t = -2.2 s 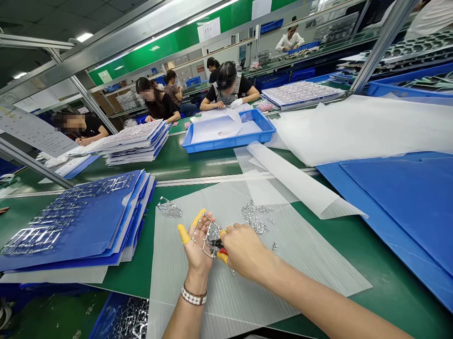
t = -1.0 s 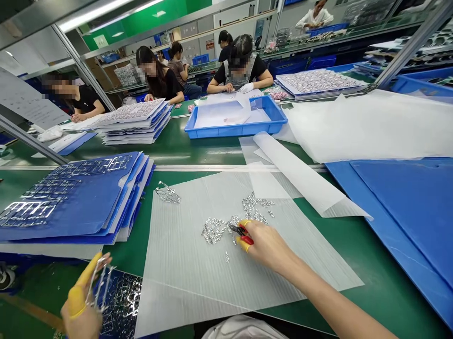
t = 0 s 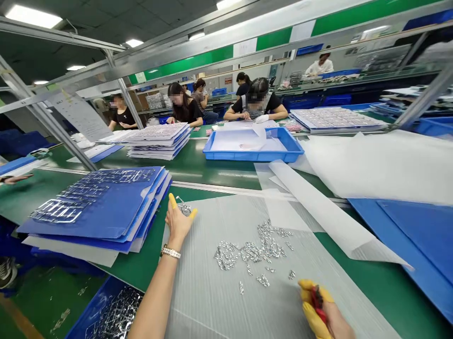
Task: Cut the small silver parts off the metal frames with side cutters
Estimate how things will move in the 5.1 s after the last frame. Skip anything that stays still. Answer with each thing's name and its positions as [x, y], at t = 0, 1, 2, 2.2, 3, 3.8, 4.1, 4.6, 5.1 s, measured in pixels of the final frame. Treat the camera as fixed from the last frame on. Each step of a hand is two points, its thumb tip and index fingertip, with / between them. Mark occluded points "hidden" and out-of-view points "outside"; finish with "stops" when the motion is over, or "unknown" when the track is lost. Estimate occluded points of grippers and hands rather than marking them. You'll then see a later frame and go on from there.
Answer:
red-handled side cutters: [318, 303] [250, 263] [242, 253] [240, 252] [242, 268] [238, 267] [248, 269] [255, 269] [252, 270]
silver metal frame: [182, 205] [233, 252] [235, 258] [235, 258] [234, 254] [233, 254] [235, 255] stops
left hand: [194, 209]/[170, 194] [220, 225]/[240, 227] [227, 230]/[240, 240] [227, 229]/[239, 241] [224, 225]/[244, 231] [224, 225]/[243, 231] [226, 226]/[244, 232] [225, 225]/[247, 234] [227, 226]/[247, 235]
right hand: [305, 300]/[301, 281] [251, 260]/[247, 244] [256, 259]/[255, 259] [256, 260]/[253, 256] [248, 269]/[251, 267] [253, 274]/[248, 265] [254, 270]/[257, 266] [259, 270]/[262, 264] [264, 273]/[263, 270]

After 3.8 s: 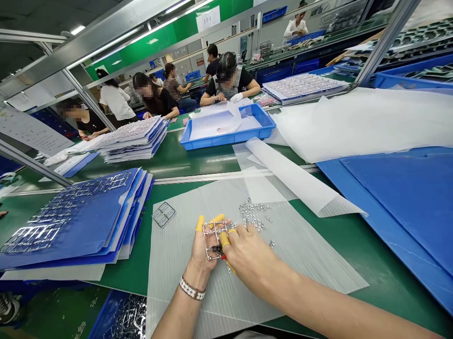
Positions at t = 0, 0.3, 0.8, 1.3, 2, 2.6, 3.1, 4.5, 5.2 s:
red-handled side cutters: [220, 251] [228, 252] [235, 250] [233, 251] [232, 237] [232, 236] [232, 238] [214, 240] [213, 243]
silver metal frame: [216, 240] [217, 241] [218, 241] [219, 241] [219, 243] [219, 243] [220, 245] [199, 228] [199, 236]
left hand: [204, 215]/[223, 216] [206, 216]/[223, 218] [205, 215]/[226, 218] [207, 216]/[227, 220] [205, 216]/[227, 221] [207, 216]/[226, 223] [209, 217]/[225, 226] [193, 224]/[186, 208] [176, 224]/[196, 209]
right hand: [234, 255]/[229, 247] [234, 251]/[236, 247] [239, 250]/[242, 243] [244, 251]/[243, 248] [240, 238]/[241, 233] [241, 236]/[241, 233] [241, 236]/[240, 235] [214, 239]/[206, 233] [214, 245]/[216, 236]

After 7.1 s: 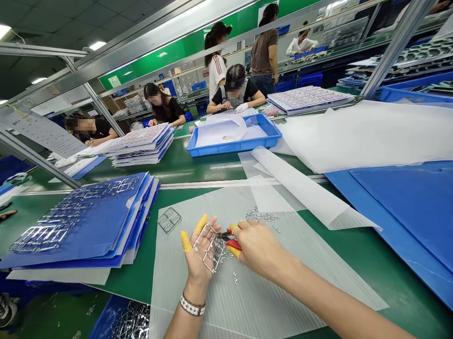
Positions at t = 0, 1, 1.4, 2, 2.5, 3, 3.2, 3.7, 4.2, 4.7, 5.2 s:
red-handled side cutters: [230, 240] [231, 246] [225, 253] [225, 254] [242, 248] [243, 246] [246, 246] [243, 247] [242, 247] [229, 249] [226, 249]
silver metal frame: [209, 248] [207, 243] [208, 241] [211, 241] [180, 257] hidden hidden hidden hidden hidden hidden
silver metal frame: [169, 219] [169, 219] [169, 219] [169, 219] [169, 219] [169, 219] [169, 219] [172, 216] [177, 231] [218, 247] [216, 247]
left hand: [184, 229]/[207, 216] [184, 227]/[204, 212] [183, 227]/[202, 212] [187, 227]/[204, 212] [153, 247]/[175, 226] [97, 315]/[86, 313] [106, 306]/[104, 305] [180, 221]/[172, 204] [165, 219]/[175, 208] [204, 229]/[218, 221] [200, 230]/[216, 222]
right hand: [232, 244]/[237, 239] [234, 249]/[238, 244] [227, 256]/[232, 250] [229, 256]/[233, 250] [243, 251]/[244, 246] [245, 248]/[246, 244] [245, 248]/[247, 244] [244, 250]/[243, 242] [244, 249]/[242, 242] [229, 253]/[232, 245] [226, 252]/[230, 243]

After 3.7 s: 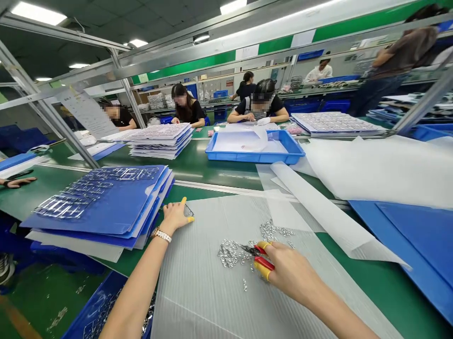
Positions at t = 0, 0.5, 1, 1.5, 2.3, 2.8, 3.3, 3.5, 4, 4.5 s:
red-handled side cutters: [259, 255] [257, 255] [246, 254] [243, 253] [244, 256] [252, 255] [254, 248] [253, 247] [254, 253] [253, 252]
silver metal frame: [185, 211] [196, 226] [233, 249] [232, 250] [235, 253] [237, 254] [238, 254] [237, 253] [231, 247] [232, 246]
left hand: [194, 217]/[187, 199] [187, 211]/[196, 203] [223, 229]/[237, 224] [218, 229]/[235, 225] [223, 231]/[238, 228] [225, 231]/[241, 228] [226, 232]/[242, 228] [226, 232]/[242, 228] [216, 226]/[235, 221] [217, 226]/[235, 222]
right hand: [261, 258]/[259, 251] [260, 257]/[257, 250] [245, 257]/[249, 251] [243, 255]/[247, 248] [249, 258]/[250, 253] [254, 258]/[258, 253] [254, 251]/[261, 249] [254, 250]/[261, 251] [256, 257]/[262, 252] [255, 257]/[261, 251]

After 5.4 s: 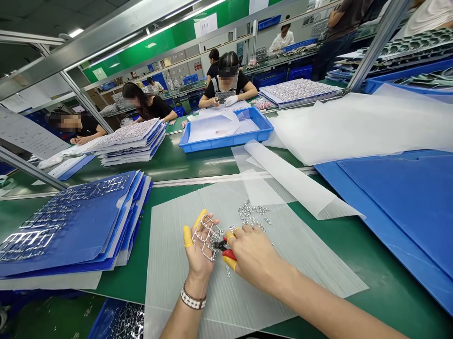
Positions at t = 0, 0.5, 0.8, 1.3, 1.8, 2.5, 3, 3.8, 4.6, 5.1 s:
red-handled side cutters: [225, 249] [222, 249] [222, 249] [237, 229] [221, 233] [235, 242] [236, 235] [220, 277] [218, 243] [216, 243]
silver metal frame: [208, 237] [208, 238] [210, 238] [210, 237] [212, 243] [211, 239] [218, 246] [204, 245] [207, 243] [206, 242]
left hand: [187, 223]/[204, 213] [188, 224]/[206, 213] [190, 224]/[207, 213] [189, 221]/[208, 214] [190, 226]/[209, 212] [210, 261]/[206, 215] [241, 273]/[216, 219] [181, 226]/[198, 218] [183, 226]/[208, 215] [184, 227]/[207, 215]
right hand: [228, 253]/[234, 246] [223, 253]/[230, 244] [224, 253]/[231, 247] [234, 234]/[233, 225] [215, 235]/[214, 224] [222, 239]/[222, 233] [220, 236]/[226, 232] [222, 259]/[212, 262] [216, 245]/[218, 233] [214, 247]/[220, 238]

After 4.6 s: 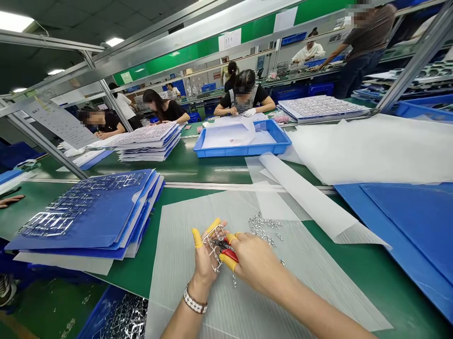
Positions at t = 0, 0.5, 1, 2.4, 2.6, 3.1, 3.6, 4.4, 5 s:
right hand: [226, 252]/[228, 240] [224, 253]/[229, 245] [232, 250]/[238, 245] [237, 253]/[243, 250] [237, 254]/[243, 251] [232, 262]/[238, 258] [228, 262]/[236, 257] stops

